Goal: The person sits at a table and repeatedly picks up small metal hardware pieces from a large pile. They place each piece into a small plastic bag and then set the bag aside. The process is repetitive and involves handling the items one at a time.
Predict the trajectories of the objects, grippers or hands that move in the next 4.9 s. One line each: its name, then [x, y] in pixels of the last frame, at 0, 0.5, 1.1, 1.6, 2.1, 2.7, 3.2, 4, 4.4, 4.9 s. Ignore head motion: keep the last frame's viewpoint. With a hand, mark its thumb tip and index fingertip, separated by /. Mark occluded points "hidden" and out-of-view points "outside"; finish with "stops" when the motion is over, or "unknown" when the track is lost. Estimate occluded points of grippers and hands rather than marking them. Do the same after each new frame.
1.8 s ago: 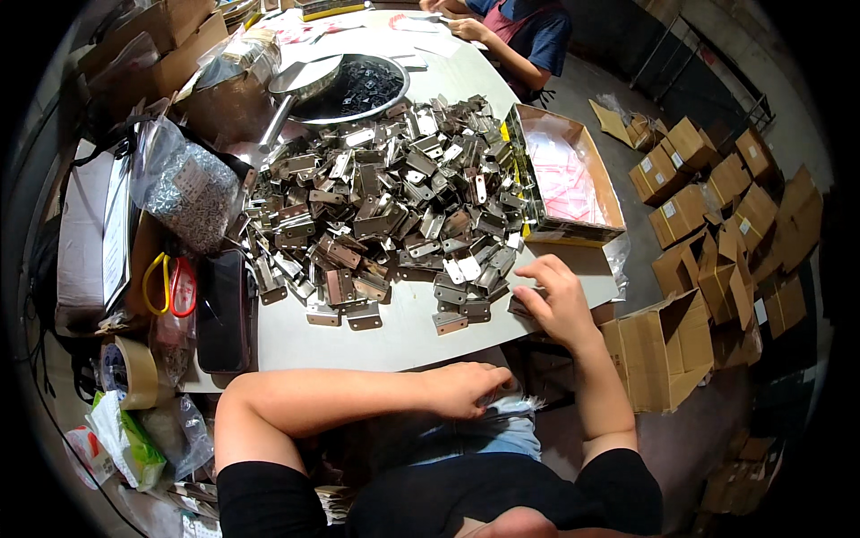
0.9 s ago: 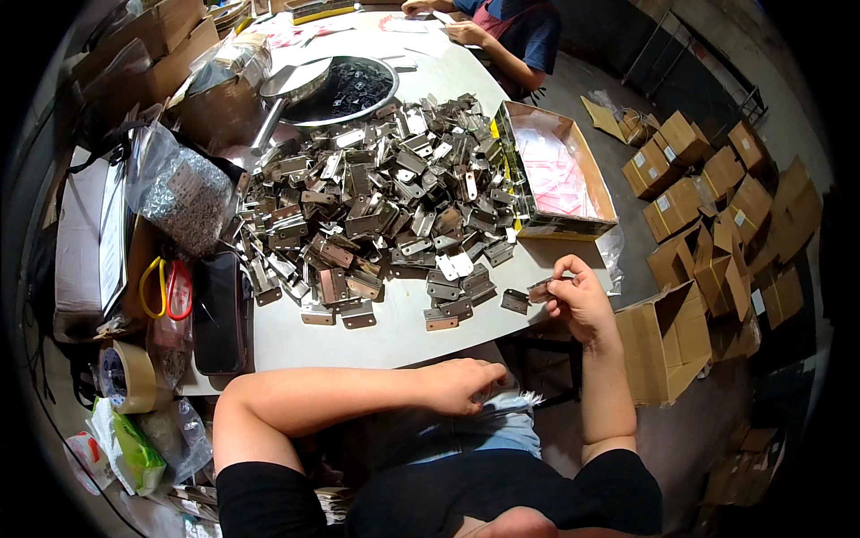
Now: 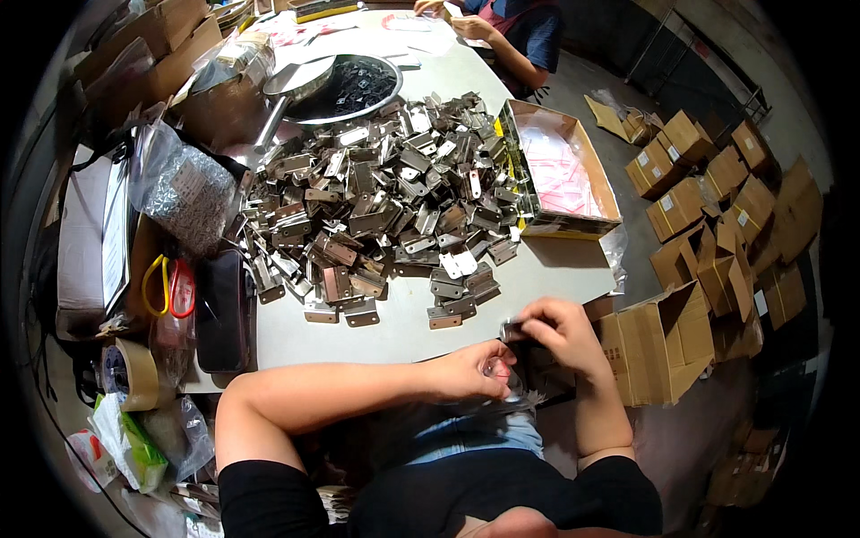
small clear zip bag: [496, 373] [498, 385] [498, 385] [497, 384] [494, 383] [497, 377] [498, 389] [489, 412] [494, 396] [498, 377]
metal angle bracket: [485, 289] [483, 290] [516, 302] [523, 303] [520, 306] [500, 365] hidden hidden hidden hidden
metal angle bracket: [478, 276] [478, 276] [478, 276] [521, 265] [521, 300] [503, 362] hidden hidden hidden hidden
metal angle bracket: [460, 307] [460, 307] [460, 307] [460, 307] [460, 307] [460, 307] [458, 305] [494, 301] [496, 303] [496, 371]
metal angle bracket: [445, 317] [445, 317] [445, 317] [445, 317] [445, 317] [445, 317] [445, 317] [453, 345] [495, 296] [499, 369]
left hand: [508, 395]/[514, 366] [507, 409]/[519, 387] [503, 410]/[518, 386] [502, 407]/[517, 382] [499, 407]/[512, 384] [509, 397]/[517, 366] [504, 415]/[517, 389] [489, 438]/[505, 414] [499, 421]/[513, 394] [513, 398]/[515, 371]
right hand: [525, 328]/[524, 320] [496, 308]/[495, 295] [522, 305]/[524, 293] [530, 265]/[534, 260] [530, 299]/[538, 292] [514, 369]/[516, 358] [476, 309]/[468, 295] [469, 348]/[465, 336] [505, 295]/[507, 287] [512, 374]/[513, 362]

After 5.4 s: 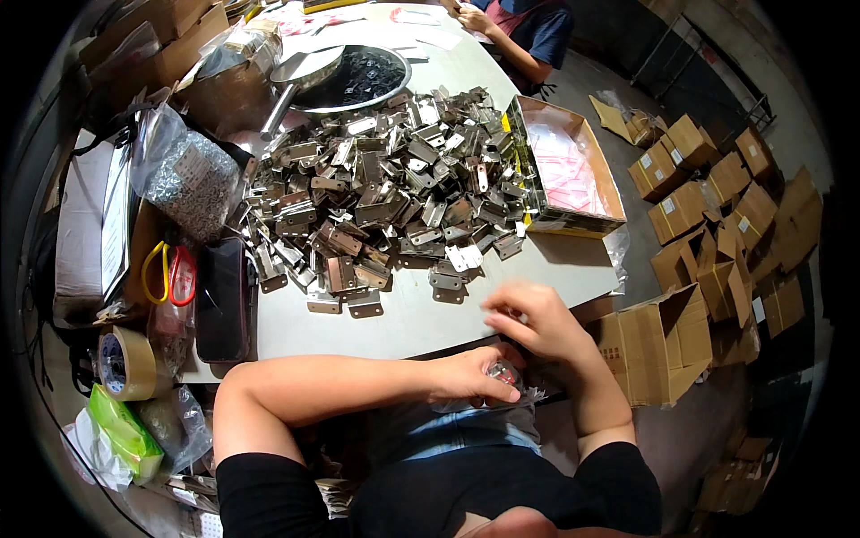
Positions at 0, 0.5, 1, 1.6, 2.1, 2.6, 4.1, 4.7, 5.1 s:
small clear zip bag: [503, 375] [497, 375] [497, 368] [502, 372] [500, 365] [500, 370] [494, 309] [502, 313] [690, 304]
metal angle bracket: [472, 256] [513, 278] [513, 298] [490, 318] [485, 325] [506, 363] hidden hidden hidden
left hand: [521, 397]/[523, 371] [512, 394]/[507, 374] [517, 385]/[516, 363] [522, 391]/[523, 366] [520, 382]/[521, 360] [515, 393]/[520, 361] [492, 295]/[489, 293] [491, 293]/[484, 297] [497, 307]/[489, 301]
right hand: [490, 323]/[486, 312] [522, 276]/[519, 271] [524, 293]/[525, 285] [504, 311]/[503, 303] [498, 317]/[497, 308] [522, 361]/[517, 352] [511, 307]/[517, 299] [547, 311]/[553, 308] [692, 313]/[692, 312]

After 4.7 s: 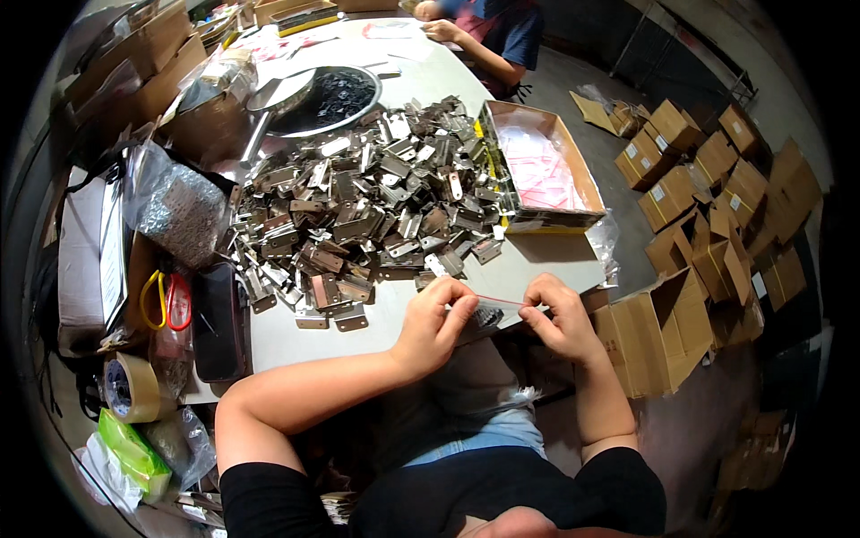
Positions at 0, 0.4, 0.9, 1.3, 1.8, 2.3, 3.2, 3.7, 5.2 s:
small clear zip bag: [484, 316] [681, 288] hidden hidden hidden hidden hidden hidden hidden
small clear zip bag: hidden hidden hidden [557, 172] [495, 311] [502, 332] [503, 352] [494, 345] [493, 373]
metal angle bracket: hidden hidden hidden hidden [484, 250] [484, 250] [484, 250] [484, 250] [535, 265]
left hand: [469, 298]/[465, 302] [477, 310]/[470, 306] [478, 314]/[471, 307] [483, 319]/[476, 304] [486, 323]/[482, 308] [492, 326]/[489, 328] [493, 353]/[491, 342] [492, 359]/[496, 325] [500, 392]/[512, 360]
right hand: [529, 310]/[535, 306] [684, 296]/[684, 295] [562, 201]/[563, 185] [547, 175]/[549, 175] [514, 310]/[521, 313] [520, 321]/[529, 312] [499, 375]/[501, 345] [495, 389]/[491, 355] [525, 278]/[526, 270]

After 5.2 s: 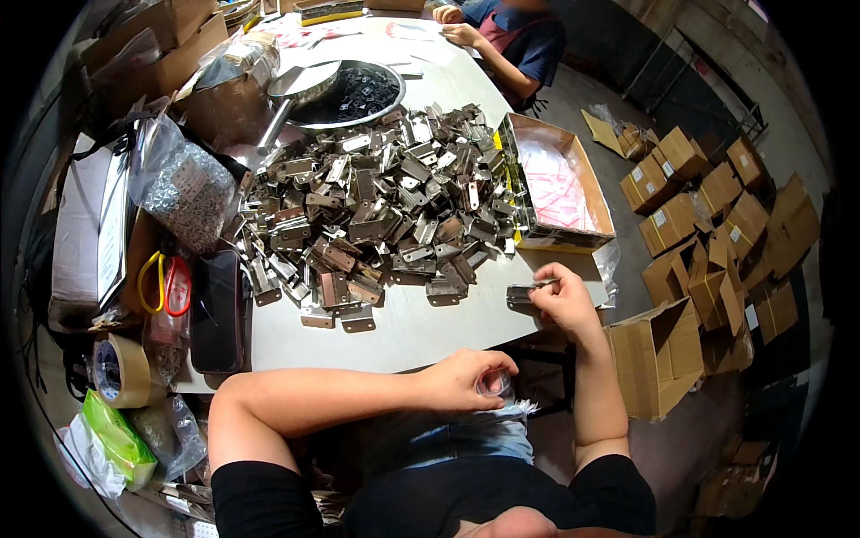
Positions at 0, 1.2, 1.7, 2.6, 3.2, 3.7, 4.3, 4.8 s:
metal angle bracket: [519, 295] [517, 308] [491, 373] hidden hidden hidden hidden hidden
metal angle bracket: [544, 282] [520, 301] [494, 371] hidden hidden hidden hidden hidden
metal angle bracket: hidden hidden hidden [512, 291] [499, 295] [489, 298] [497, 306] [505, 300]
metal angle bracket: hidden hidden hidden [462, 289] [456, 285] [495, 284] [501, 302] [517, 308]
left hand: [500, 405]/[514, 374] [498, 408]/[513, 377] [508, 405]/[517, 381] [501, 412]/[502, 391] [500, 411]/[502, 388] [500, 413]/[501, 391] [499, 413]/[501, 391] [503, 410]/[506, 384]
right hand: [533, 294]/[534, 286] [530, 300]/[530, 291] [505, 373]/[502, 363] [516, 299]/[509, 292] [465, 302]/[460, 275] [500, 294]/[500, 276] [491, 308]/[498, 289] [507, 313]/[516, 301]

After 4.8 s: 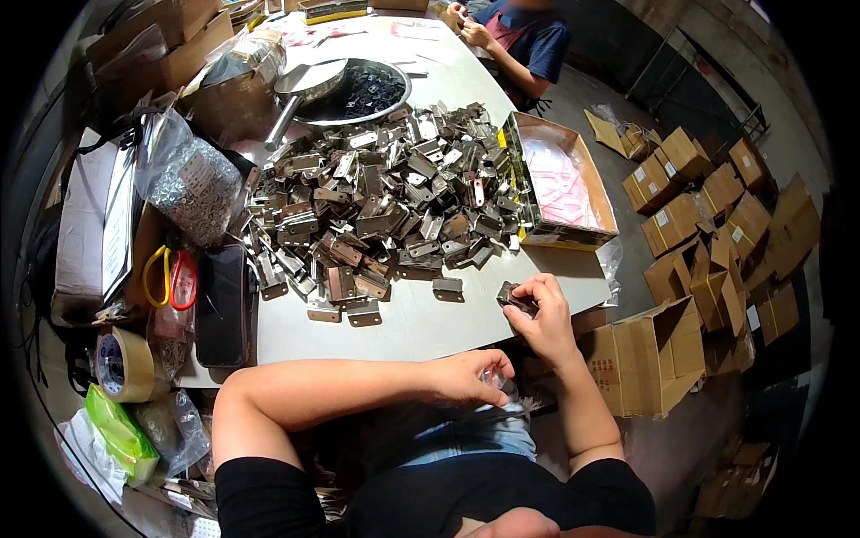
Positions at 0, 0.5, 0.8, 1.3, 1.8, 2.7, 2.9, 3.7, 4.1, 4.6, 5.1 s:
metal angle bracket: [509, 296] [511, 297] [508, 296] [513, 334] hidden hidden hidden hidden hidden hidden hidden
metal angle bracket: [521, 304] [522, 300] [514, 301] [515, 337] hidden hidden hidden hidden hidden hidden hidden
metal angle bracket: [447, 286] [447, 286] [447, 286] [447, 286] [447, 286] hidden hidden [530, 289] [504, 359] [506, 359] hidden
left hand: [508, 405]/[510, 380] [508, 405]/[510, 379] [506, 406]/[509, 379] [512, 396]/[520, 359] [512, 401]/[521, 365] [503, 415]/[517, 382] [502, 414]/[516, 382] [512, 399]/[520, 367] [513, 391]/[520, 359] [513, 391]/[517, 348] [514, 397]/[522, 364]
right hand: [512, 309]/[521, 297] [516, 314]/[533, 302] [511, 314]/[523, 304] [520, 357]/[527, 341] [499, 368]/[496, 359] [493, 254]/[495, 247] [487, 263]/[488, 255] [538, 300]/[542, 296] [518, 367]/[519, 356] [511, 365]/[507, 349] [495, 284]/[500, 275]

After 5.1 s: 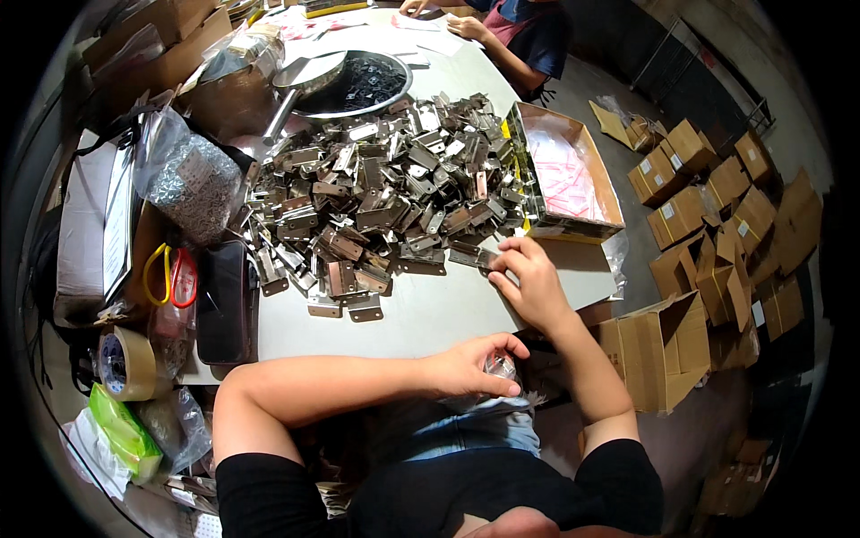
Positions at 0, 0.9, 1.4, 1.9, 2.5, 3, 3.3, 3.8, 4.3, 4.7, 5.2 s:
small clear zip bag: [500, 367] [500, 369] [499, 369] [499, 368] [492, 361] [498, 309] [487, 301] [481, 298] stops
metal angle bracket: [489, 260] [532, 274] [511, 260] [509, 356] hidden hidden hidden hidden hidden hidden hidden
metal angle bracket: [464, 253] [464, 253] [507, 257] [505, 360] hidden hidden hidden hidden hidden hidden hidden
left hand: [516, 393]/[524, 359] [514, 395]/[524, 362] [514, 395]/[523, 361] [515, 397]/[522, 357] [515, 396]/[528, 336] [510, 340]/[508, 281] [497, 313]/[490, 277] [476, 280]/[474, 282] [478, 283]/[474, 288] [477, 279]/[473, 281] [474, 281]/[469, 288]
right hand: [497, 278]/[502, 268] [536, 266]/[540, 274] [514, 269]/[520, 263] [524, 363]/[525, 352] [507, 377]/[503, 360] [508, 337]/[516, 327] [504, 309]/[510, 298] [486, 292]/[494, 283] [495, 294]/[501, 287] [500, 295]/[502, 283] [482, 291]/[488, 289]

